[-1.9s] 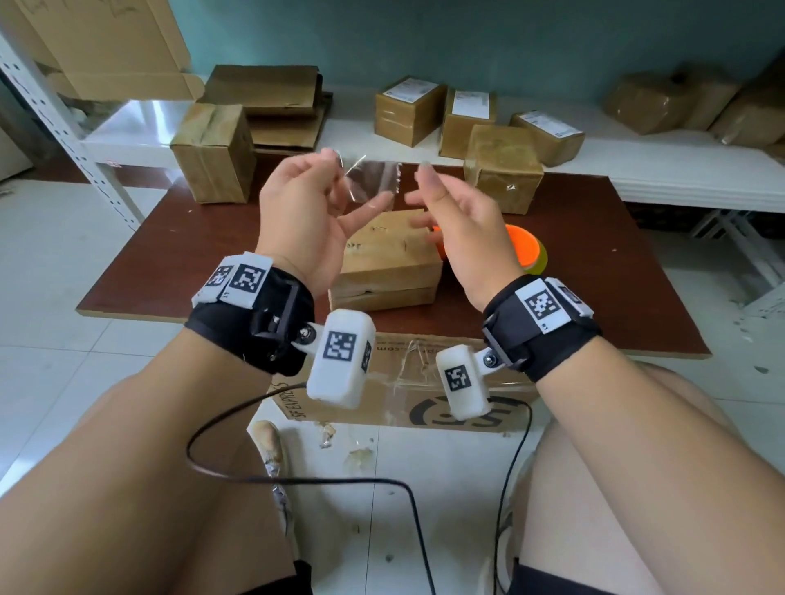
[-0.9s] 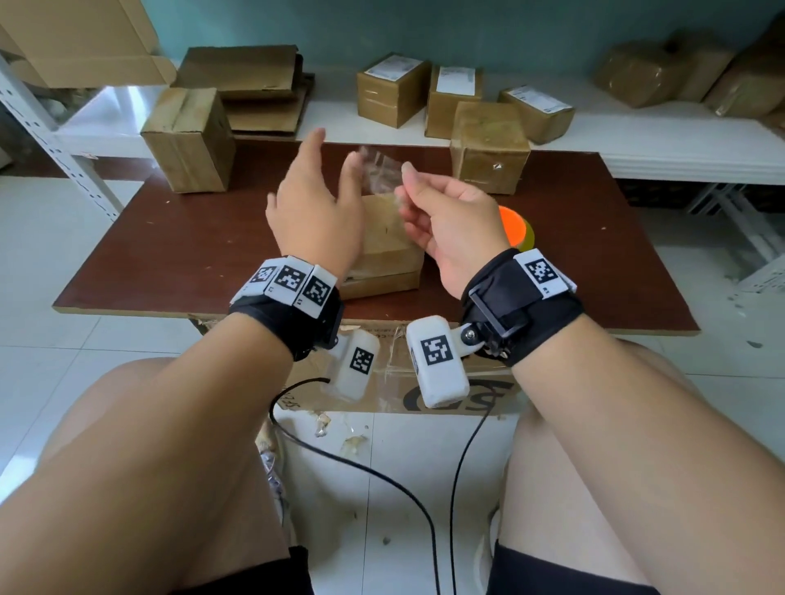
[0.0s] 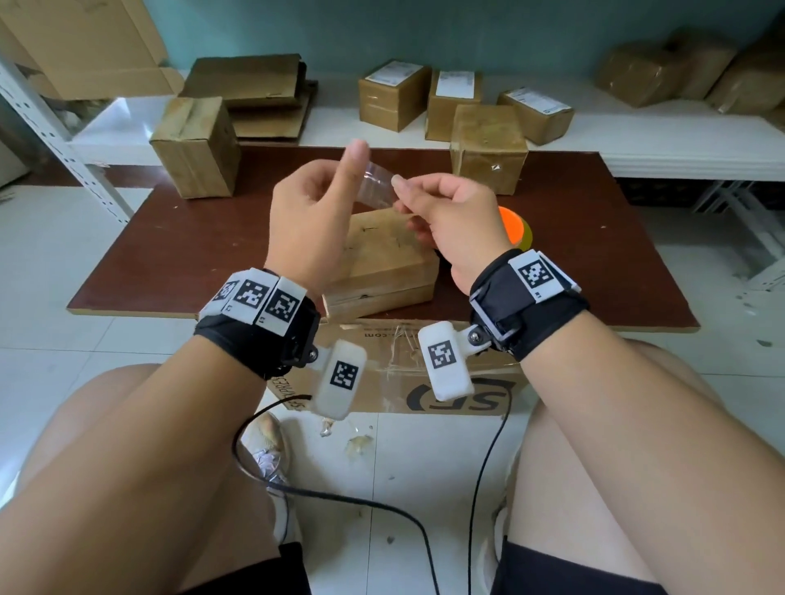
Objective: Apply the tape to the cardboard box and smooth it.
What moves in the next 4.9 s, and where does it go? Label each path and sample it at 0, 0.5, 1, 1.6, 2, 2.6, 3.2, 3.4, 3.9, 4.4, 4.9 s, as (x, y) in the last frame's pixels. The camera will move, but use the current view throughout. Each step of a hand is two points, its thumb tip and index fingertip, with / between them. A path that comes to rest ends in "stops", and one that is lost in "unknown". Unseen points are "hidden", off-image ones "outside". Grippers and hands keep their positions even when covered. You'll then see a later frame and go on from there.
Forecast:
short piece of clear tape: (377, 185) (383, 158) (364, 159) (356, 168) (362, 180) (366, 185) (374, 188) (374, 195) (369, 221) (368, 233) (370, 233)
left hand: (357, 142)/(374, 187) (368, 167)/(360, 172) (336, 162)/(328, 149) (335, 149)/(329, 155) (337, 162)/(339, 163) (336, 169)/(342, 181) (346, 171)/(351, 185) (349, 178)/(350, 198) (343, 210)/(344, 226) (342, 213)/(344, 226) (337, 221)/(345, 228)
right hand: (399, 183)/(400, 195) (391, 178)/(402, 160) (380, 177)/(393, 173) (383, 186)/(388, 179) (389, 188)/(395, 190) (401, 174)/(398, 176) (404, 177)/(405, 181) (402, 181)/(404, 179) (388, 197)/(407, 192) (384, 209)/(400, 201) (387, 211)/(400, 202)

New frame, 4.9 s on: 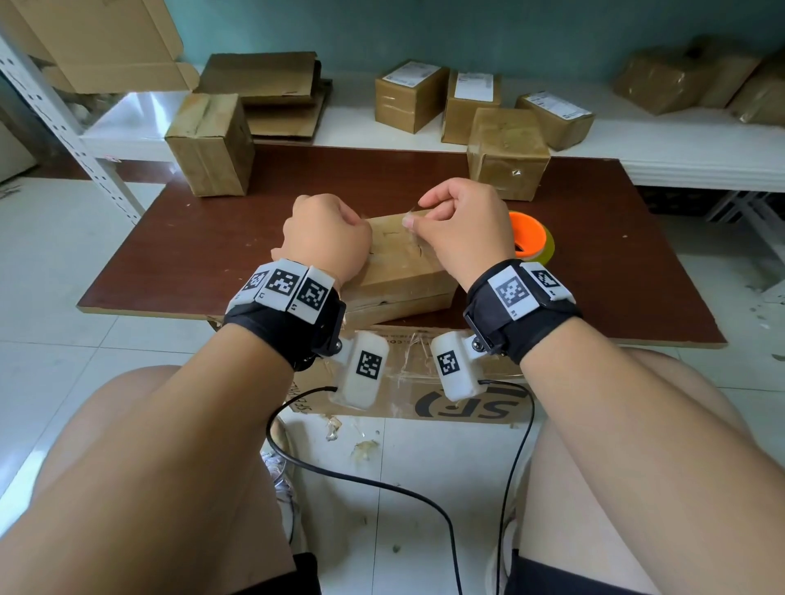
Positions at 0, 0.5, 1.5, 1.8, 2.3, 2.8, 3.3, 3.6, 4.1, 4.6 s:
small brown cardboard box: (396, 267) (396, 267) (396, 267) (396, 267) (396, 267) (396, 215) (385, 204) (416, 184) (407, 204) (404, 206)
short piece of clear tape: (390, 238) (390, 239) (390, 241) (390, 241) (388, 241) (392, 212) (386, 198) (406, 183) (398, 205) (396, 196)
left hand: (358, 224)/(366, 232) (362, 226)/(370, 233) (359, 227)/(358, 217) (360, 226)/(357, 215) (352, 226)/(341, 181) (357, 181)/(343, 181) (400, 169)/(322, 134) (343, 148)/(362, 167) (330, 149)/(361, 173) (398, 189)/(365, 173)
right hand: (408, 215)/(422, 207) (408, 216)/(422, 207) (408, 218)/(420, 211) (406, 219)/(419, 212) (407, 218)/(423, 205) (454, 176)/(457, 158) (432, 168)/(441, 148) (424, 159)/(483, 118) (449, 158)/(447, 184) (429, 179)/(437, 186)

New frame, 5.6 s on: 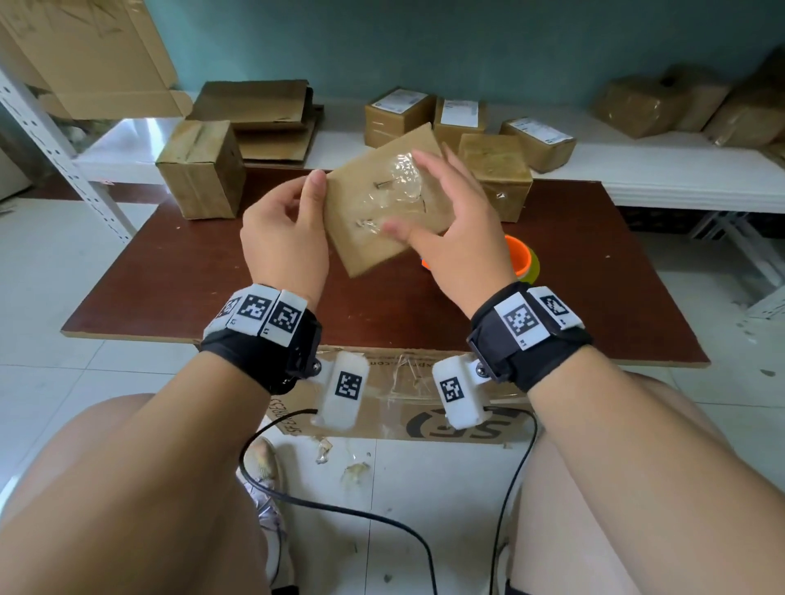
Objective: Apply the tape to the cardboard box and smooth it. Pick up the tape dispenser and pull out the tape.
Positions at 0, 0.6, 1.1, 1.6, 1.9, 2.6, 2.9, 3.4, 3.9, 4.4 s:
small brown cardboard box: (389, 200) (357, 231) (350, 267) (353, 278) stops
short piece of clear tape: (389, 196) (357, 220) hidden hidden hidden hidden hidden hidden hidden hidden
orange and blue tape dispenser: (500, 263) (500, 263) (500, 263) (469, 259) (485, 202) (403, 191) (419, 194) (408, 239) (425, 233) (424, 250)
left hand: (310, 167)/(324, 182) (312, 209)/(253, 169) (335, 238)/(313, 229) (365, 227)/(357, 209) (378, 192)/(367, 174) (349, 145)/(436, 180) (360, 152)/(445, 200) (304, 167)/(374, 190) (363, 184)/(379, 193) (358, 206)/(365, 215)
right hand: (385, 220)/(416, 154) (364, 271)/(389, 192) (366, 258)/(393, 241) (457, 263)/(488, 277) (495, 186)/(486, 210) (438, 169)/(400, 201) (454, 182)/(408, 214) (417, 222)/(421, 271) (434, 218)/(441, 262) (436, 238)/(441, 279)

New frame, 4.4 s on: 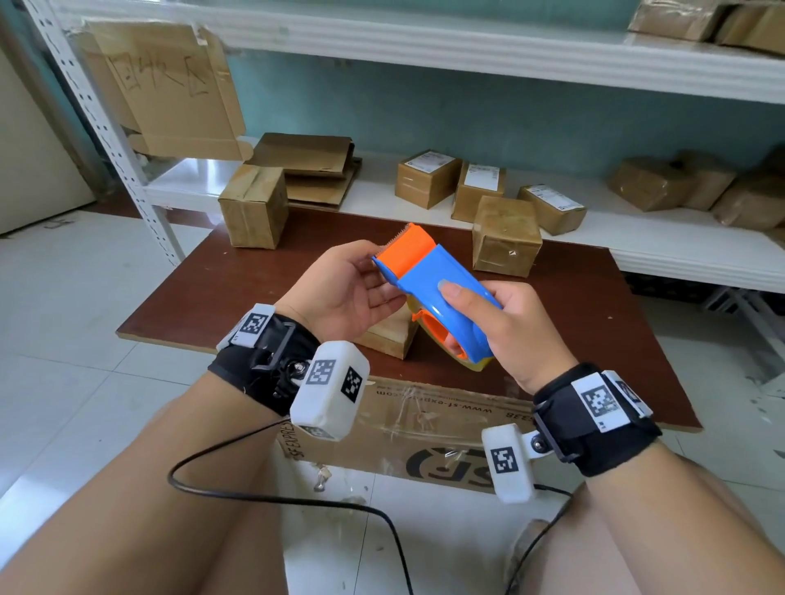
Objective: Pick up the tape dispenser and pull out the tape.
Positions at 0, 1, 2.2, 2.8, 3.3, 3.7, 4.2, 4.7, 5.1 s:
orange and blue tape dispenser: (438, 296) (429, 308) (425, 321) (425, 333) (420, 329) (438, 345) (496, 364) (516, 332) (509, 316)
long strip of clear tape: hidden hidden hidden hidden hidden (380, 278) (353, 267) (395, 251) (442, 275)
left hand: (386, 253)/(392, 262) (393, 256)/(396, 265) (399, 260)/(400, 278) (393, 267)/(398, 273) (388, 259)/(390, 268) (356, 246)/(359, 249) (260, 197)/(261, 198) (311, 199)/(307, 201) (415, 269)/(408, 269)
right hand: (449, 287)/(451, 321) (432, 297)/(452, 339) (424, 315)/(456, 352) (425, 329)/(475, 367) (423, 327)/(472, 364) (437, 345)/(487, 370) (489, 369)/(543, 389) (509, 332)/(550, 365) (499, 307)/(534, 329)

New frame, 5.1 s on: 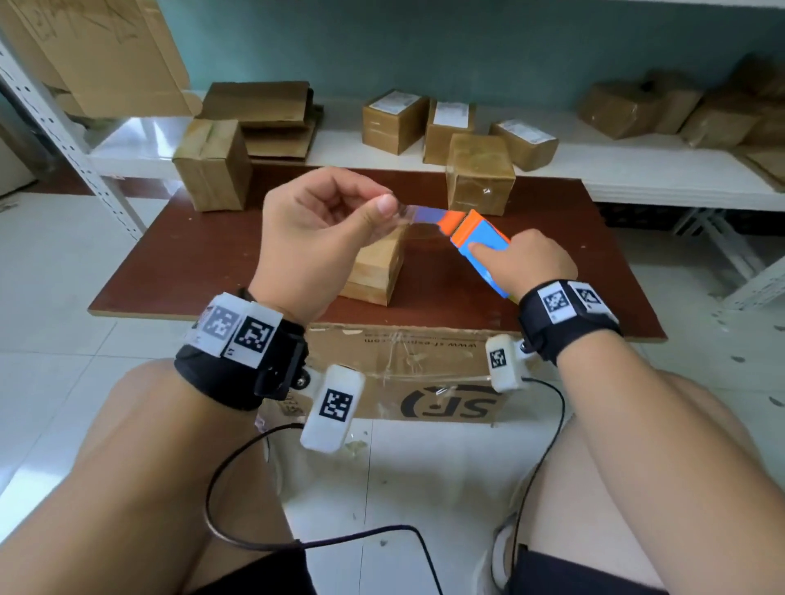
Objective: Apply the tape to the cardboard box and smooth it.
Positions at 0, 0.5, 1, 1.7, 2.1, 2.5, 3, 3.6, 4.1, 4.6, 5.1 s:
orange and blue tape dispenser: (487, 252) (508, 251) (496, 259) stops
long strip of clear tape: (417, 215) (400, 250) (401, 248) (391, 258) (383, 260) (366, 266) (348, 264) (337, 246) (336, 230) (344, 226) (356, 217)
left hand: (387, 206)/(380, 205) (361, 200)/(355, 200) (365, 196)/(361, 195) (332, 175)/(331, 178) (314, 181)/(312, 183) (300, 177)/(298, 179) (284, 177)/(282, 180) (251, 166)/(249, 174) (238, 169)/(238, 172) (238, 179)/(241, 183) (259, 200)/(267, 206)
right hand: (477, 245)/(511, 264) (449, 246)/(492, 265) (380, 286)/(389, 269) (397, 349)/(398, 326) (416, 342)/(432, 340) (422, 357)/(423, 325) (381, 371)/(388, 317) (417, 308)/(405, 334) (422, 256)/(430, 269) (434, 239)/(440, 250) (445, 199)/(442, 211)

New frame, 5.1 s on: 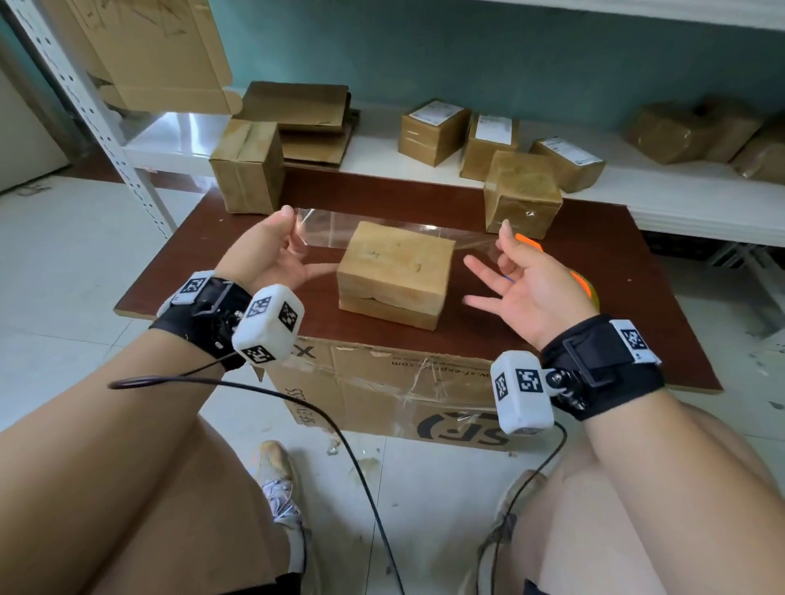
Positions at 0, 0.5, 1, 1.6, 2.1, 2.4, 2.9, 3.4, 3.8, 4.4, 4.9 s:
long strip of clear tape: (399, 237) (403, 238) (399, 232) (400, 234) (409, 225) (403, 222) (412, 237) (405, 243) (402, 247) (406, 253) (406, 257)
left hand: (297, 212)/(305, 218) (292, 214)/(296, 218) (303, 222)/(287, 211) (300, 213)/(289, 204) (315, 204)/(296, 200) (302, 198)/(289, 199) (307, 219)/(268, 216) (298, 217)/(284, 216) (304, 219)/(282, 217) (308, 227)/(280, 227) (312, 236)/(289, 238)
right hand: (497, 226)/(491, 238) (507, 226)/(506, 240) (506, 217)/(501, 237) (503, 227)/(510, 234) (511, 228)/(519, 232) (510, 224)/(516, 229) (525, 235)/(522, 228) (515, 239)/(512, 247) (501, 248)/(503, 257) (501, 256)/(499, 263) (498, 262)/(497, 270)

